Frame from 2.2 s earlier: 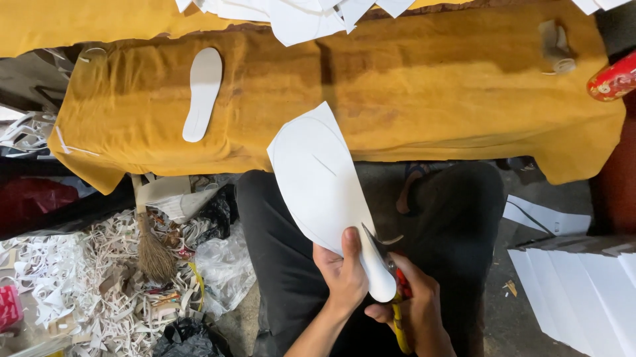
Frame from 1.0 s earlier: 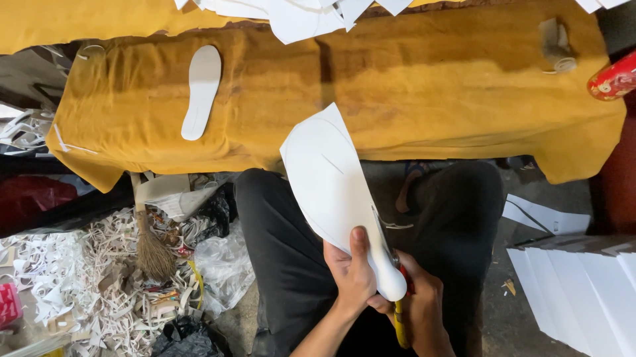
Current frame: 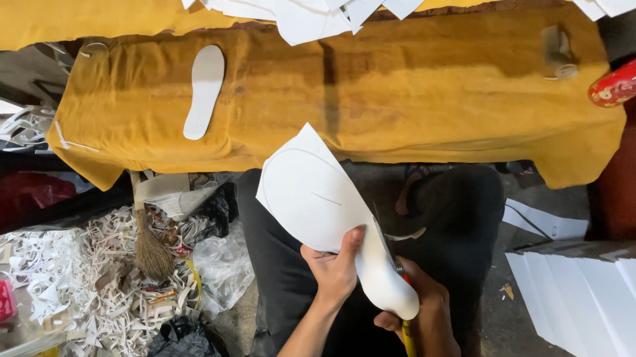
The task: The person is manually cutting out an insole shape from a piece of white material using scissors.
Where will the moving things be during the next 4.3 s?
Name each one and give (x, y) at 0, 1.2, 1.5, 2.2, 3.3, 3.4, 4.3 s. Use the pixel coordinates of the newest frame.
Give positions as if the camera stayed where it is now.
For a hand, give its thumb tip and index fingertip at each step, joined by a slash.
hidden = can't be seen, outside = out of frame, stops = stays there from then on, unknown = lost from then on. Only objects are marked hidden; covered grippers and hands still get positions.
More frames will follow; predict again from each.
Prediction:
white insole sheet with traced outline: (330, 216) (318, 202) (331, 203) (340, 206) (349, 213) (348, 213) (360, 230)
left hand: (358, 232)/(356, 224) (338, 216)/(337, 209) (356, 220)/(357, 221) (369, 229)/(363, 226) (380, 237)/(371, 227) (377, 237)/(370, 226) (373, 227)/(362, 221)
right hand: (368, 321)/(386, 261) (378, 329)/(384, 263) (382, 324)/(377, 268) (380, 324)/(378, 268) (367, 308)/(388, 262) (381, 317)/(390, 259) (370, 310)/(389, 263)

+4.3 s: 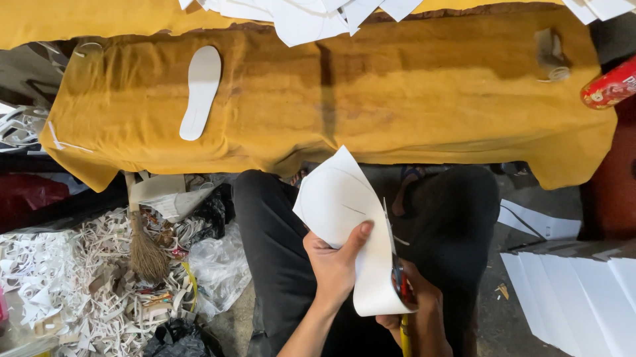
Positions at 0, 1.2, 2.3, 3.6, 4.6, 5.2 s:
white insole sheet with traced outline: (356, 230) (349, 242) (356, 252) (361, 264) (361, 276) (360, 276)
scissors with red and yellow handles: (399, 273) (395, 279) (396, 283) (403, 283) (409, 282) (410, 284)
left hand: (369, 227)/(357, 221) (361, 222)/(358, 211) (359, 224)/(356, 224) (366, 237)/(364, 231) (370, 250)/(370, 250) (364, 242)/(368, 245)
right hand: (366, 310)/(384, 264) (373, 319)/(381, 268) (393, 296)/(394, 270) (391, 295)/(393, 271) (379, 315)/(398, 267) (383, 312)/(402, 272)

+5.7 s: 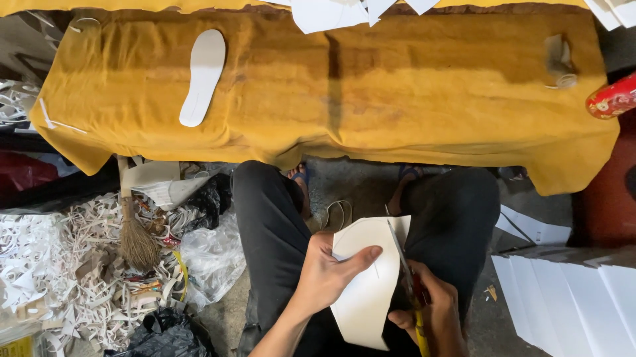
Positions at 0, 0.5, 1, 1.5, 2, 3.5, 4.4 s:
white insole sheet with traced outline: (368, 280) (361, 278) (346, 282) (354, 267) (342, 256) (326, 244) (322, 234)
left hand: (375, 253)/(373, 262) (370, 250)/(370, 264) (366, 260)/(351, 273) (307, 235)/(338, 245) (395, 286)/(393, 258) (377, 254)/(377, 244) (372, 252)/(370, 240)
right hand: (381, 314)/(401, 266) (382, 320)/(399, 270) (386, 320)/(405, 273) (391, 315)/(408, 273) (375, 300)/(391, 264) (378, 318)/(385, 269) (375, 312)/(391, 269)

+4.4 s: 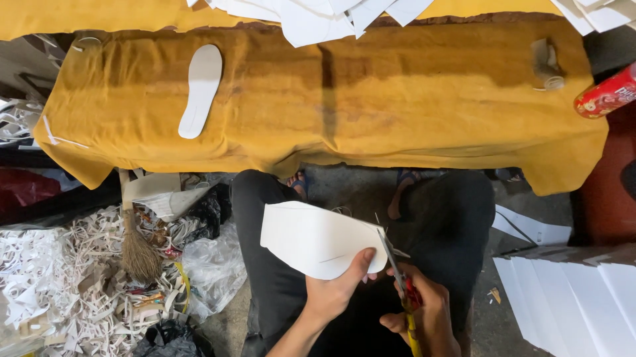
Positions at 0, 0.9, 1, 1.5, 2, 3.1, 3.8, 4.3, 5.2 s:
white insole sheet with traced outline: (320, 239) (319, 232) (317, 231) (315, 222) (321, 226) (338, 233) (322, 222) (334, 227) (345, 230)
left hand: (369, 255)/(367, 244) (364, 259)/(349, 232) (364, 259)/(349, 232) (359, 254)/(347, 233) (360, 254)/(342, 226) (358, 257)/(358, 251) (357, 250)/(352, 237) (359, 245)/(355, 235) (363, 252)/(367, 244)
right hand: (374, 315)/(389, 273) (380, 319)/(399, 269) (377, 317)/(396, 270) (380, 321)/(402, 269) (378, 312)/(401, 271) (379, 283)/(380, 274) (369, 318)/(393, 274) (377, 312)/(401, 278) (366, 333)/(376, 276)

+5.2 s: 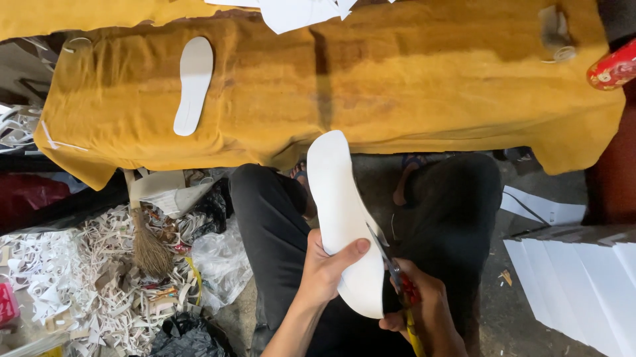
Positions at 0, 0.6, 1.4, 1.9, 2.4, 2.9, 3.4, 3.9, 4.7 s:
white insole sheet with traced outline: (344, 223) (344, 231) (352, 246) (359, 254) (359, 253) (364, 264) stops
left hand: (363, 245)/(366, 236) (365, 245)/(366, 240) (359, 232)/(360, 242) (367, 240)/(370, 242) (358, 233)/(362, 226) (366, 233)/(366, 244) stops
right hand: (368, 327)/(379, 268) (370, 306)/(383, 268) (369, 305)/(387, 266) (388, 296)/(388, 260) (402, 287)/(389, 269) (389, 291)/(385, 261) (388, 307)/(390, 260) (382, 308)/(391, 256) (392, 306)/(391, 261)

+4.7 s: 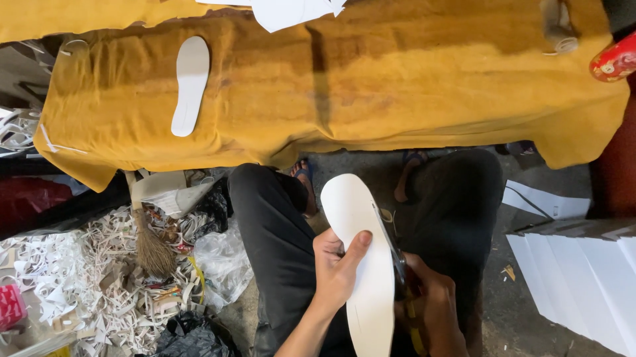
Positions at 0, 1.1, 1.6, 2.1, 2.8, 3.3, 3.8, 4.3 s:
white insole sheet with traced outline: (366, 266) (372, 274) (373, 279) (361, 267) (359, 252) (367, 254) stops
scissors with red and yellow handles: (402, 270) (403, 267) (401, 269) (416, 261) (397, 273) (402, 270) stops
left hand: (368, 236)/(371, 237) (373, 234)/(378, 241) (370, 229)/(373, 233) (358, 222)/(361, 221) (355, 223)/(359, 218) (366, 225)/(369, 225) (363, 220)/(368, 223) (370, 224)/(373, 226)
right hand: (393, 305)/(392, 261) (407, 309)/(397, 258) (403, 305)/(394, 257) (389, 286)/(399, 247) (362, 303)/(389, 249) (368, 296)/(397, 251) (370, 301)/(397, 258) (372, 295)/(400, 253)

